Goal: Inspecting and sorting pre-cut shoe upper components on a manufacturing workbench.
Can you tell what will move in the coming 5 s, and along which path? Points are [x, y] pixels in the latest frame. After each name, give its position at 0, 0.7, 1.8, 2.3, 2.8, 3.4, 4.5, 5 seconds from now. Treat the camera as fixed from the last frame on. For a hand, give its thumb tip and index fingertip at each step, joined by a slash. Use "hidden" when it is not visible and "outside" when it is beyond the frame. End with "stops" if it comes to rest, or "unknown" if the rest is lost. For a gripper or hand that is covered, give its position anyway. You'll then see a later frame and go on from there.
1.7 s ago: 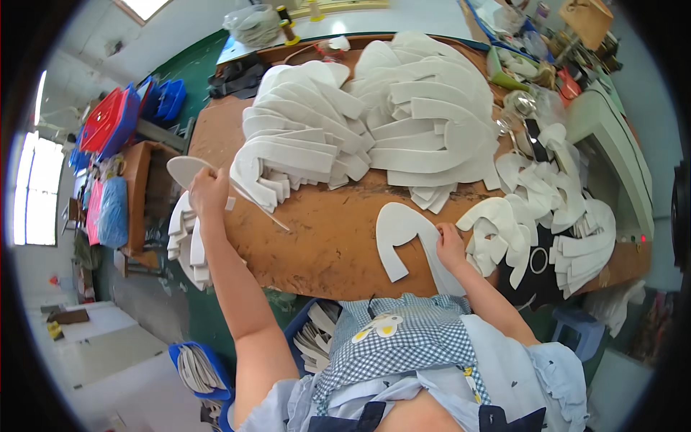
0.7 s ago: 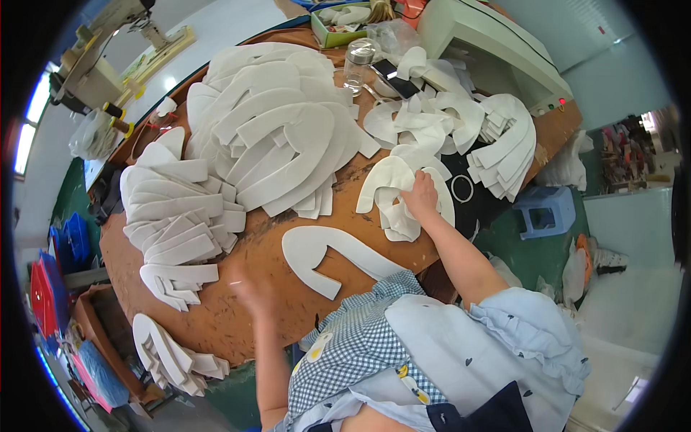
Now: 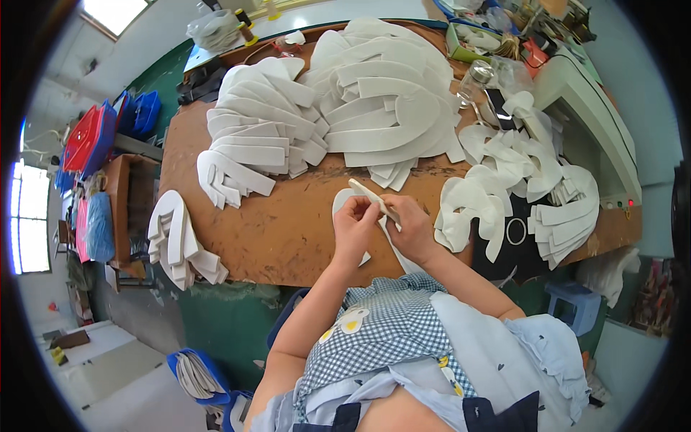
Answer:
small cream U-shaped reinforcement piece: [370, 198] [363, 212] [349, 211] [360, 217] [354, 212] [352, 208] [348, 210] [348, 204]
small cream U-shaped reinforcement piece: [370, 198] [367, 214] [460, 179] stops
left hand: [380, 207]/[375, 200] [362, 219]/[363, 217] [346, 214]/[347, 212] [352, 230]/[352, 229] [344, 225]/[346, 228] [342, 224]/[338, 230] [344, 239]/[343, 245] [362, 228]/[355, 201]
right hand: [393, 217]/[392, 203] [376, 218]/[374, 218] [365, 227]/[359, 216] [377, 214]/[377, 217] [367, 204]/[373, 204] [362, 197]/[367, 197] stops

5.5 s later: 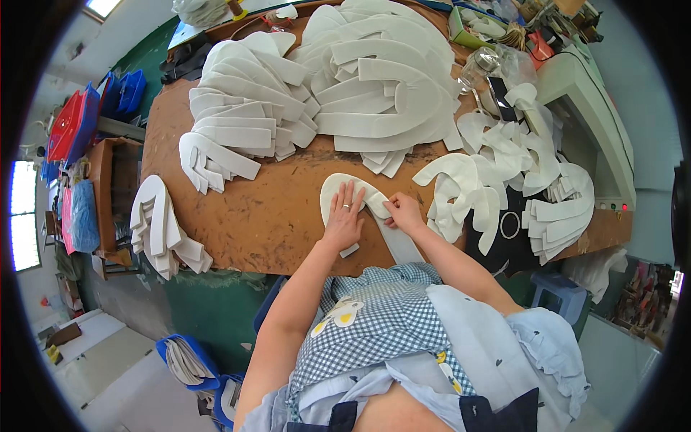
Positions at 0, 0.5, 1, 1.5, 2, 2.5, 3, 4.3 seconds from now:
white U-shaped shoe upper piece: [337, 185] [337, 185] [337, 185] [334, 188] [331, 189] [357, 184] [350, 187] [345, 217]
small cream U-shaped reinforcement piece: [347, 189] [345, 188] [347, 190] [341, 192] [335, 193] [235, 183] [248, 198] [248, 198]
left hand: [361, 220]/[362, 188] [368, 221]/[362, 189] [357, 237]/[336, 209] [374, 233]/[367, 208] [351, 210]/[348, 199] [201, 216]/[207, 215] [333, 213]/[319, 200] [336, 211]/[337, 213]
right hand: [384, 203]/[388, 205] [372, 211]/[375, 188] [389, 224]/[394, 205] [383, 217]/[389, 209] [368, 213]/[361, 203] [405, 209]/[402, 197] [391, 206]/[385, 192] [380, 232]/[373, 219]

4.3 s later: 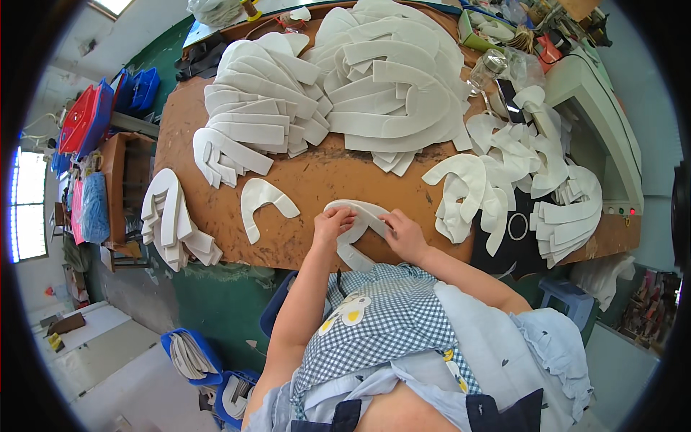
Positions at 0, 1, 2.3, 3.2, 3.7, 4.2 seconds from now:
white U-shaped shoe upper piece: [354, 213] [353, 207] [359, 206] [361, 203] [349, 200] [346, 189]
small cream U-shaped reinforcement piece: [259, 193] [259, 193] [259, 193] [265, 191] [294, 187] [338, 199]
left hand: [346, 208]/[347, 211] [339, 208]/[329, 205] [345, 225]/[341, 222] [253, 202]/[237, 205] [280, 206]/[273, 204] [316, 212]/[312, 205]
right hand: [388, 229]/[382, 217] [358, 197]/[364, 196] [385, 191]/[387, 200] [377, 212]/[383, 202] [358, 196]/[363, 187] [362, 197]/[357, 204]

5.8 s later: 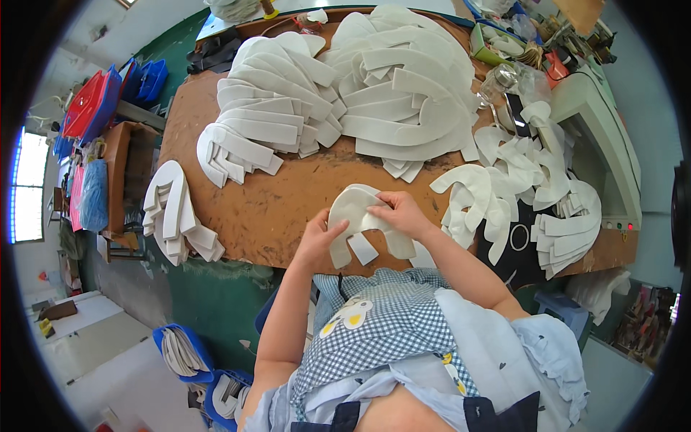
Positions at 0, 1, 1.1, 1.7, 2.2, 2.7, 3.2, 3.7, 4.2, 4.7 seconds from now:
left hand: [345, 223]/[342, 211] [347, 219]/[344, 225] [346, 219]/[343, 225] [343, 215]/[338, 222] [349, 237]/[348, 243] [355, 231]/[346, 214] [385, 237]/[375, 199] unknown
right hand: [369, 213]/[365, 207] [369, 193]/[374, 191] [368, 192]/[374, 191] [368, 191]/[374, 191] [367, 193]/[373, 190] [368, 192]/[375, 189] [398, 211]/[405, 207] [400, 214]/[408, 205] [375, 231]/[376, 202] [381, 209]/[381, 194]

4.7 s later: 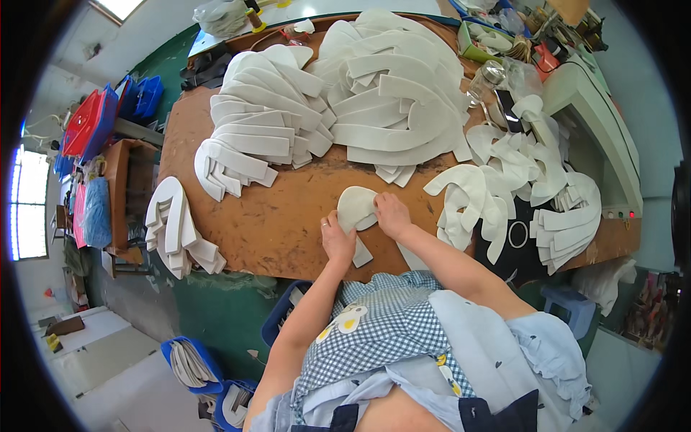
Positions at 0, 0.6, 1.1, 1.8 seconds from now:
white U-shaped shoe upper piece: [354, 199] [354, 199] [353, 235] [338, 229]
small cream U-shaped reinforcement piece: [357, 205] [358, 204] [360, 222] [371, 229]
left hand: [352, 230]/[334, 213] [348, 229]/[335, 213] [341, 210]/[332, 206] [320, 219]/[320, 215]
right hand: [377, 215]/[376, 199] [377, 210]/[379, 197] [372, 233]/[368, 231] [409, 229]/[406, 228]

